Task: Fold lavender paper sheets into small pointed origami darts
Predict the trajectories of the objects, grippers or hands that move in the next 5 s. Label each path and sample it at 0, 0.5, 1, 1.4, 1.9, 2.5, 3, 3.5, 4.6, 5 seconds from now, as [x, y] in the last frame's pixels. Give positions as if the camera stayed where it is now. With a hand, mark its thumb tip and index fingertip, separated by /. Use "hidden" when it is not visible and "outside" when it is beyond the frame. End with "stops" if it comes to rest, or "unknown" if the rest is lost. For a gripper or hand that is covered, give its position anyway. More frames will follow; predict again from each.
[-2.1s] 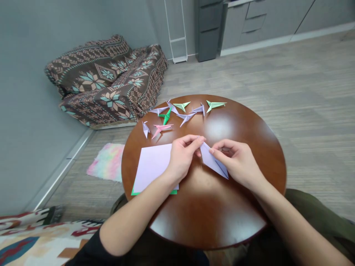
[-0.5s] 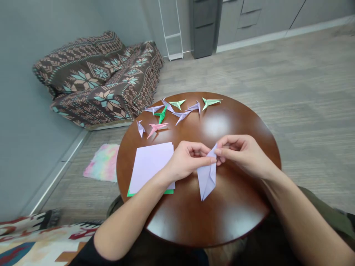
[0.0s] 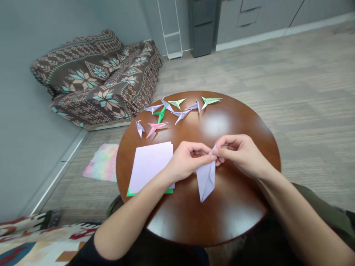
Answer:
partly folded lavender paper: [207, 175] [211, 161] [211, 161] [210, 160] [213, 158] [213, 152] [212, 155] [217, 155] [217, 159] [216, 159]
left hand: [220, 160]/[218, 159] [211, 144]/[206, 148] [206, 142]/[204, 145] [198, 135]/[198, 138] [213, 145]/[207, 148] [212, 148]/[206, 148] [207, 152]/[206, 153] [196, 148]/[198, 149] [214, 148]/[208, 148] [214, 148]/[209, 149]
right hand: [210, 153]/[216, 155] [206, 149]/[208, 158] [205, 152]/[205, 158] [204, 152]/[206, 159] [208, 147]/[209, 151] [212, 148]/[212, 152] [210, 151]/[212, 155] [216, 151]/[217, 155] [212, 150]/[213, 154] [211, 149]/[211, 154]

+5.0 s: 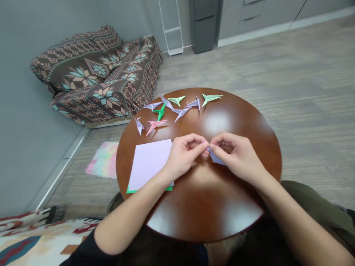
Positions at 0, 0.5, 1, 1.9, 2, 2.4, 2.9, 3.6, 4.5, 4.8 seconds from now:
partly folded lavender paper: [215, 157] [215, 156] [216, 158] [207, 151] [207, 152] [210, 155] [211, 157] [211, 158] [201, 140] [206, 147]
left hand: [213, 146]/[208, 147] [204, 136]/[204, 142] [212, 143]/[205, 147] [206, 138]/[200, 147] [209, 140]/[201, 149] [213, 144]/[204, 150] [214, 145]/[203, 151] [214, 145]/[206, 150] [210, 144]/[208, 145] [215, 153]/[212, 151]

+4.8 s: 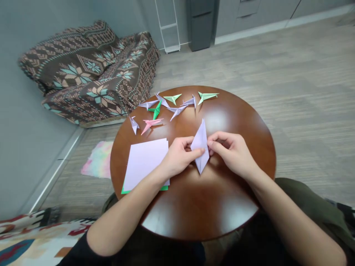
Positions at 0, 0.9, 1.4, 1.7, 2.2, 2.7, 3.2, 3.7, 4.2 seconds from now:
partly folded lavender paper: [201, 146] [200, 147] [212, 160] [210, 160] [201, 133] [216, 130] [212, 131] [208, 133] [208, 151]
left hand: [210, 152]/[207, 150] [202, 141]/[195, 141] [214, 160]/[212, 162] [211, 158]/[207, 163] [202, 138]/[202, 137] [206, 143]/[200, 136] [201, 139]/[195, 140] [198, 137]/[186, 136] [205, 144]/[193, 129]
right hand: [208, 144]/[208, 150] [202, 147]/[203, 150] [215, 152]/[220, 162] [212, 151]/[213, 157] [215, 141]/[209, 124] [215, 139]/[216, 135] [211, 138]/[215, 140] [216, 134]/[230, 118] [205, 146]/[208, 144]

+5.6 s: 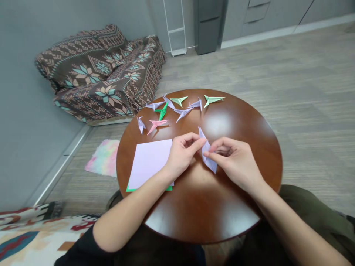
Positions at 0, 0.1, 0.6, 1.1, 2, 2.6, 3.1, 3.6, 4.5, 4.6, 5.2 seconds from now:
partly folded lavender paper: [207, 151] [206, 156] [201, 165] [202, 162] [203, 162] [203, 160] [204, 163] [204, 165] [205, 159] [205, 158] [205, 163]
left hand: [209, 139]/[206, 146] [209, 139]/[206, 148] [220, 151]/[217, 156] [217, 146]/[216, 158] [219, 146]/[214, 160] [216, 144]/[215, 157] [220, 146]/[217, 159] [219, 146]/[216, 161] [212, 141]/[210, 144] [212, 142]/[210, 145] [218, 146]/[212, 151]
right hand: [203, 155]/[211, 155] [203, 155]/[210, 154] [214, 143]/[215, 147] [215, 143]/[215, 147] [212, 145]/[213, 147] [217, 139]/[217, 148] [217, 145]/[216, 150] [214, 143]/[215, 150] [210, 144]/[218, 143] [211, 143]/[219, 143] [210, 146]/[215, 147]

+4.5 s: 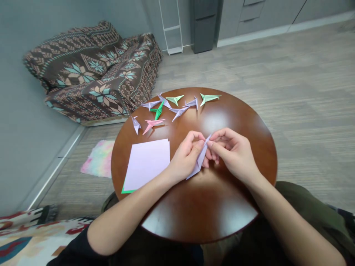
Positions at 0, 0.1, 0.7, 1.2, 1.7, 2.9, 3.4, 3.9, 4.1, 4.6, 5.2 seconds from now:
partly folded lavender paper: [200, 159] [200, 158] [200, 163] [200, 163] [200, 166] [206, 156] [201, 132] [213, 131] [211, 133] [211, 135] [200, 148]
left hand: [207, 140]/[205, 143] [207, 141]/[205, 144] [213, 145]/[207, 150] [214, 147]/[207, 151] [215, 149]/[207, 153] [206, 142]/[194, 135] [190, 129]/[180, 125] [212, 147]/[208, 144] [212, 146]/[210, 149] [213, 146]/[210, 151] [220, 159]/[214, 159]
right hand: [205, 143]/[212, 142] [205, 143]/[213, 142] [205, 146]/[210, 146] [204, 146]/[208, 147] [210, 139]/[213, 146] [201, 149]/[202, 154] [221, 131]/[236, 118] [212, 139]/[214, 139] [209, 144]/[211, 146] [212, 137]/[217, 136] [208, 143]/[209, 149]

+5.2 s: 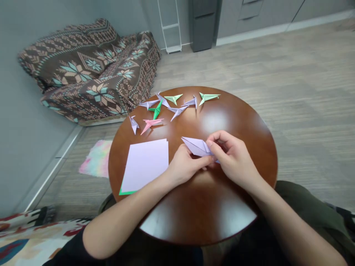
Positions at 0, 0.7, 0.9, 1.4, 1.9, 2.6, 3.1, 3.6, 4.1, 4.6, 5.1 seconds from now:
partly folded lavender paper: [200, 148] [200, 150] [198, 147] [204, 149] [206, 158] [204, 162] [210, 153] [209, 162] [206, 163] [208, 154] [206, 157]
left hand: [220, 159]/[214, 159] [202, 139]/[199, 145] [198, 136]/[195, 141] [200, 144]/[197, 145] [204, 156]/[204, 157] [204, 159]/[202, 160] [192, 151]/[194, 152] [212, 166]/[208, 173] [211, 165]/[209, 171] [214, 155]/[211, 159] [217, 156]/[212, 168]
right hand: [207, 143]/[208, 149] [204, 151]/[206, 154] [206, 151]/[207, 153] [217, 151]/[215, 154] [211, 158]/[212, 162] [209, 161]/[211, 165] [225, 153]/[227, 156] [211, 164]/[215, 168] [219, 163]/[221, 166] [214, 149]/[216, 151] [212, 154]/[215, 156]

